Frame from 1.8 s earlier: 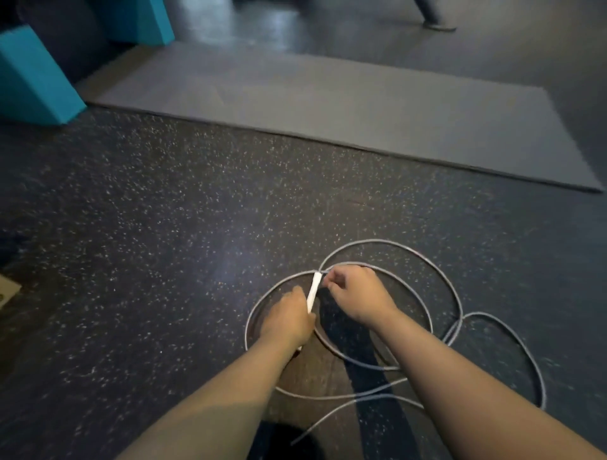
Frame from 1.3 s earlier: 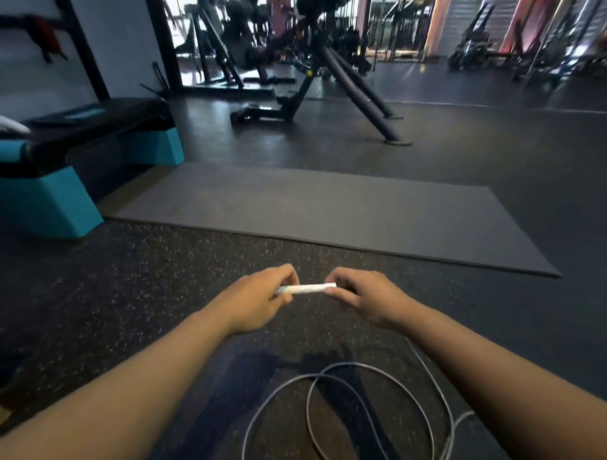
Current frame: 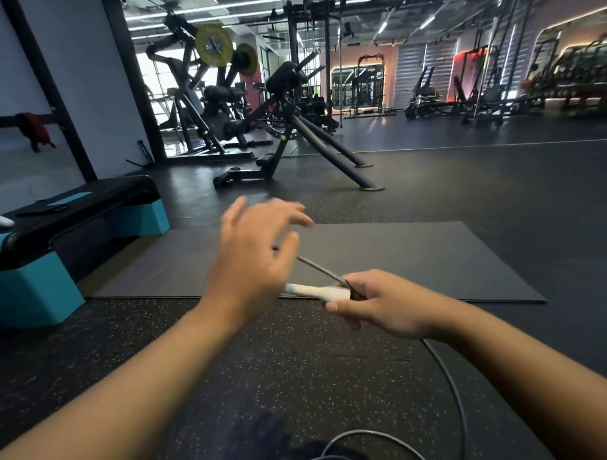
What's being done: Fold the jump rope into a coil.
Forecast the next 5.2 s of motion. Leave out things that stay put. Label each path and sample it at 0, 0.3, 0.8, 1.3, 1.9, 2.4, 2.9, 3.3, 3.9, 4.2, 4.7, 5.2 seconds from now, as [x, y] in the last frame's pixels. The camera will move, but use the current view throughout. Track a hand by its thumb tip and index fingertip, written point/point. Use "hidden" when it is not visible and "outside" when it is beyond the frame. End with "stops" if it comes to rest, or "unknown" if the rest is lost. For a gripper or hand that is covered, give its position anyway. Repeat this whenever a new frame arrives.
gray jump rope with white handle: [318, 292] [349, 275] [326, 252] [323, 226] [381, 287] [323, 198] [339, 228] [343, 224] [340, 221] [349, 239] [359, 260] [358, 254]
left hand: [295, 232]/[309, 221] [362, 260]/[358, 254] [308, 193]/[329, 212] [275, 197]/[291, 200] [382, 234]/[363, 263] [331, 158]/[333, 204] [308, 140]/[324, 169] [316, 195]/[317, 191] [295, 203]/[303, 193] [320, 257]/[320, 212] [413, 210]/[380, 212] [382, 174]/[354, 207]
right hand: [325, 303]/[342, 315] [341, 287]/[352, 273] [380, 252]/[369, 272] [367, 248]/[367, 274] [363, 243]/[360, 264] [401, 237]/[408, 265] [354, 224]/[330, 244] [364, 235]/[361, 238] [380, 218]/[363, 218] [385, 210]/[371, 215] [373, 228]/[379, 200] [376, 231]/[387, 218]

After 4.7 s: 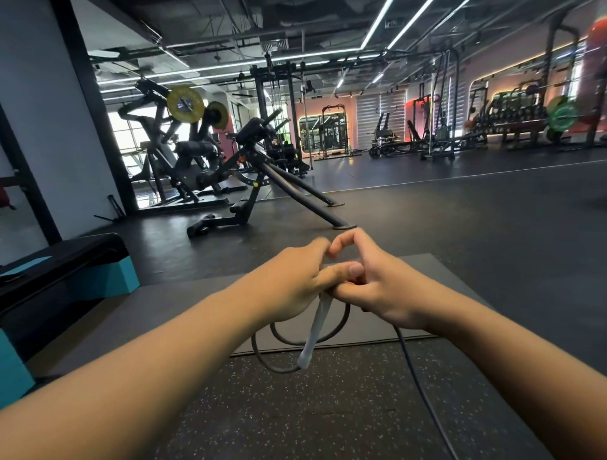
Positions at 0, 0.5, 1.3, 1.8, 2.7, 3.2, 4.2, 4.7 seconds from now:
gray jump rope with white handle: [318, 322] [316, 318] [281, 259] [293, 251] [301, 267] [306, 330] [303, 276] [315, 290]
left hand: [361, 271]/[336, 270] [329, 240]/[309, 271] [213, 222]/[243, 243] [262, 235]/[264, 253] [285, 281]/[281, 280] [326, 241]/[317, 278] [240, 228]/[263, 252] [260, 248]/[242, 211]
right hand: [329, 290]/[332, 261] [330, 293]/[341, 278] [330, 267]/[300, 279] [349, 245]/[345, 271] [337, 241]/[347, 267] [314, 266]/[318, 283] [320, 270]/[316, 270] [309, 265]/[334, 279]

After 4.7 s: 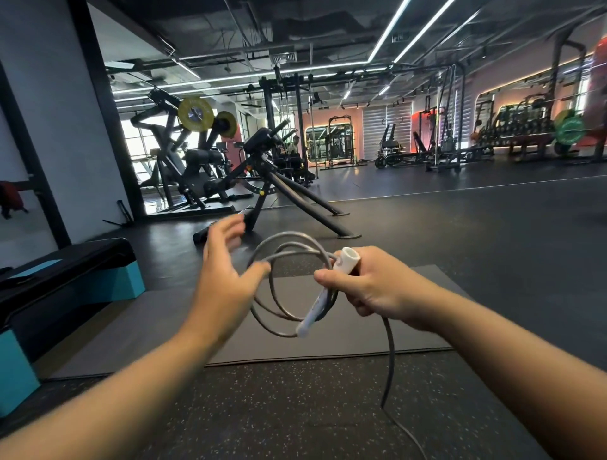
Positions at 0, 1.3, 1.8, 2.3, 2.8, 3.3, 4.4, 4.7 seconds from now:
gray jump rope with white handle: [321, 299] [327, 358] [307, 272] [313, 234] [300, 262] [285, 278] [295, 321] [308, 301]
left hand: [269, 257]/[252, 221] [344, 276]/[317, 280] [293, 255]/[270, 281] [286, 237]/[293, 261] [278, 283]/[288, 273] [293, 294]/[288, 281] [328, 217]/[311, 256] [288, 183]/[290, 222]
right hand: [316, 275]/[339, 289] [308, 300]/[325, 302] [376, 269]/[398, 296] [358, 266]/[349, 296] [378, 261]/[350, 279] [342, 256]/[345, 280] [361, 248]/[342, 270] [338, 327]/[328, 300]

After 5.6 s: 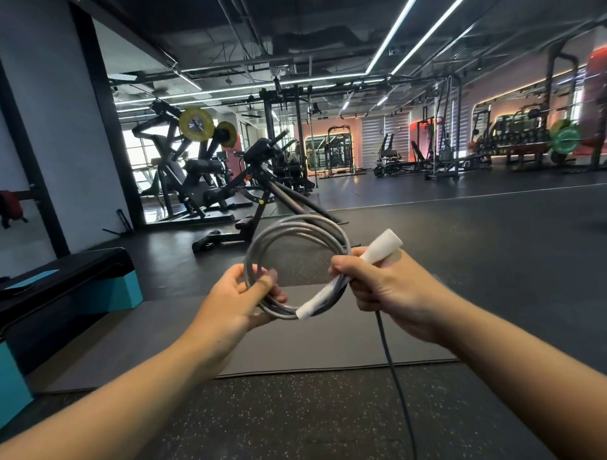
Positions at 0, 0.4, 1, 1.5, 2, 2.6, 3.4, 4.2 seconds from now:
gray jump rope with white handle: [327, 294] [341, 330] [331, 336] [349, 356] [272, 240] [267, 242] [278, 328] [309, 265]
left hand: [276, 271]/[271, 276] [323, 299]/[401, 237] [276, 293]/[281, 285] [314, 293]/[308, 288] [269, 256]/[251, 274] [277, 243]/[286, 254] [320, 236]/[296, 258] [232, 208]/[250, 237]
right hand: [336, 263]/[338, 279] [337, 245]/[333, 254] [322, 297]/[341, 297] [311, 302]/[321, 299] [370, 232]/[378, 280] [333, 248]/[321, 276] [305, 255]/[312, 279] [331, 308]/[296, 258]

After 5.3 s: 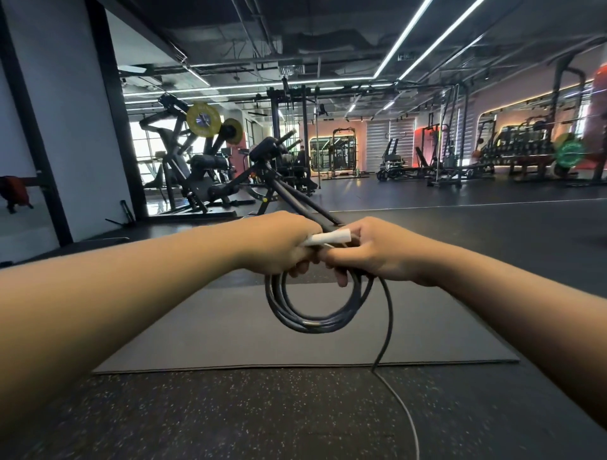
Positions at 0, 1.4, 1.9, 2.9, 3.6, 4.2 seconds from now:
gray jump rope with white handle: [327, 239] [294, 209] [298, 215] [325, 303] [335, 312] [294, 242]
left hand: [315, 249]/[313, 259] [248, 159]/[262, 197] [246, 190]/[286, 210] [310, 249]/[332, 216] [309, 251]/[311, 242] [268, 231]/[251, 234]
right hand: [319, 257]/[328, 271] [321, 251]/[305, 256] [287, 231]/[292, 235] [319, 253]/[323, 257] [319, 269]/[334, 265] [358, 227]/[351, 260]

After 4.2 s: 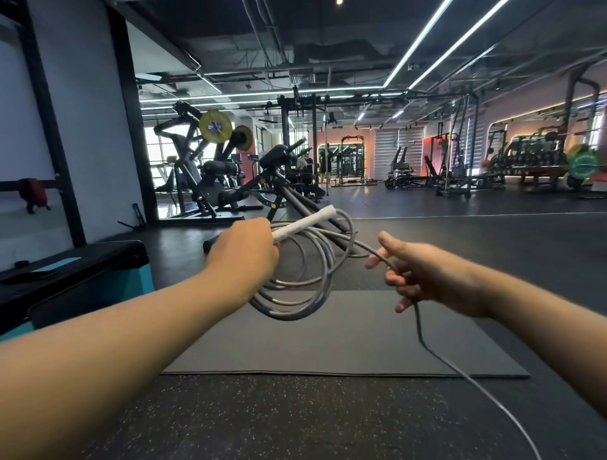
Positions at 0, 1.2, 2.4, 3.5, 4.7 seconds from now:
gray jump rope with white handle: [308, 251] [332, 228] [333, 286] [349, 257] [334, 235]
left hand: [283, 240]/[267, 243] [322, 235]/[346, 256] [331, 248]/[315, 206] [358, 219]/[355, 223] [309, 223]/[319, 236]
right hand: [371, 240]/[363, 270] [319, 249]/[323, 263] [357, 263]/[356, 272] [390, 220]/[367, 256] [352, 231]/[346, 247]

